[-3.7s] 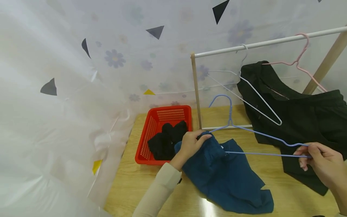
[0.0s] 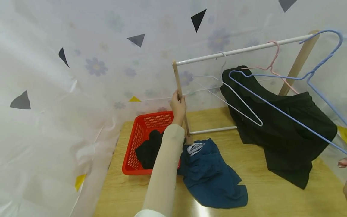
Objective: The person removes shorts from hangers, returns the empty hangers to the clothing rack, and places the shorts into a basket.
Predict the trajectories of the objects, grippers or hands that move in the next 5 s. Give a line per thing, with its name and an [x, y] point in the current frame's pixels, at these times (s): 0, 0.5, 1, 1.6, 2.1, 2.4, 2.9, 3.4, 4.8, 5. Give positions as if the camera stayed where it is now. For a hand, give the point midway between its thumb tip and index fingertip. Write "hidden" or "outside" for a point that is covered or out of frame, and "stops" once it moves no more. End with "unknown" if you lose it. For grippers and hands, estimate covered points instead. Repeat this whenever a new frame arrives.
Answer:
dark blue shorts: [211, 173] [211, 173] [211, 173] [211, 173] [211, 173] [206, 173] [204, 168] [205, 163] stops
blue wire hanger: hidden [267, 85] [249, 89] [243, 89] stops
left hand: [183, 92] [183, 92] [183, 92] [183, 93] [183, 92] [182, 92] [183, 93] [183, 100] [130, 142] [128, 150]

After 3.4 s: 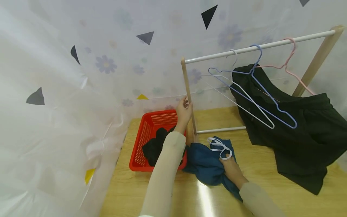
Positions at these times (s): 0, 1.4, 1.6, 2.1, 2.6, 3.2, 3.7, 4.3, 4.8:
dark blue shorts: [211, 163] [212, 163] [212, 163] [212, 163] [213, 161] [190, 148] [165, 125] [158, 123] [154, 136]
left hand: [190, 99] [137, 139] [135, 146] [137, 153] stops
right hand: [225, 165] [231, 162] [231, 163] [232, 164] [232, 159] [212, 145] [182, 125] [170, 121] [173, 132]

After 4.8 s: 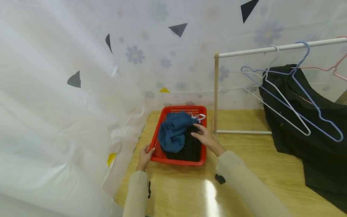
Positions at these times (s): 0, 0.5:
right hand: [195, 129] [199, 146]

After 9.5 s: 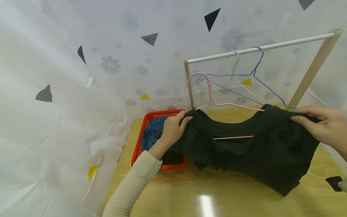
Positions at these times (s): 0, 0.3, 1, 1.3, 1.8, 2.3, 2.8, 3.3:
black shorts: hidden [248, 153] [248, 144] [248, 147] [246, 152] [243, 151] [238, 154] hidden
pink wire hanger: hidden [217, 116] [211, 116] [207, 120] [211, 128] [210, 125] [213, 123] hidden

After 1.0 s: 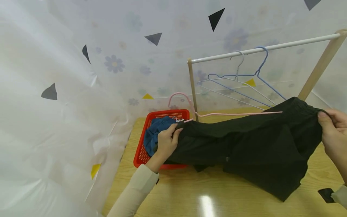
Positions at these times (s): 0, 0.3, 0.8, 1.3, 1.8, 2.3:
black shorts: [252, 145] [252, 147] [250, 153] [247, 151] [241, 154] hidden
pink wire hanger: [214, 116] [211, 120] [215, 128] [214, 125] [217, 123] hidden
left hand: [183, 128] [181, 132] [185, 139] [179, 139] [178, 139] unknown
right hand: [320, 112] [329, 118] [328, 119] [321, 121] [310, 127] unknown

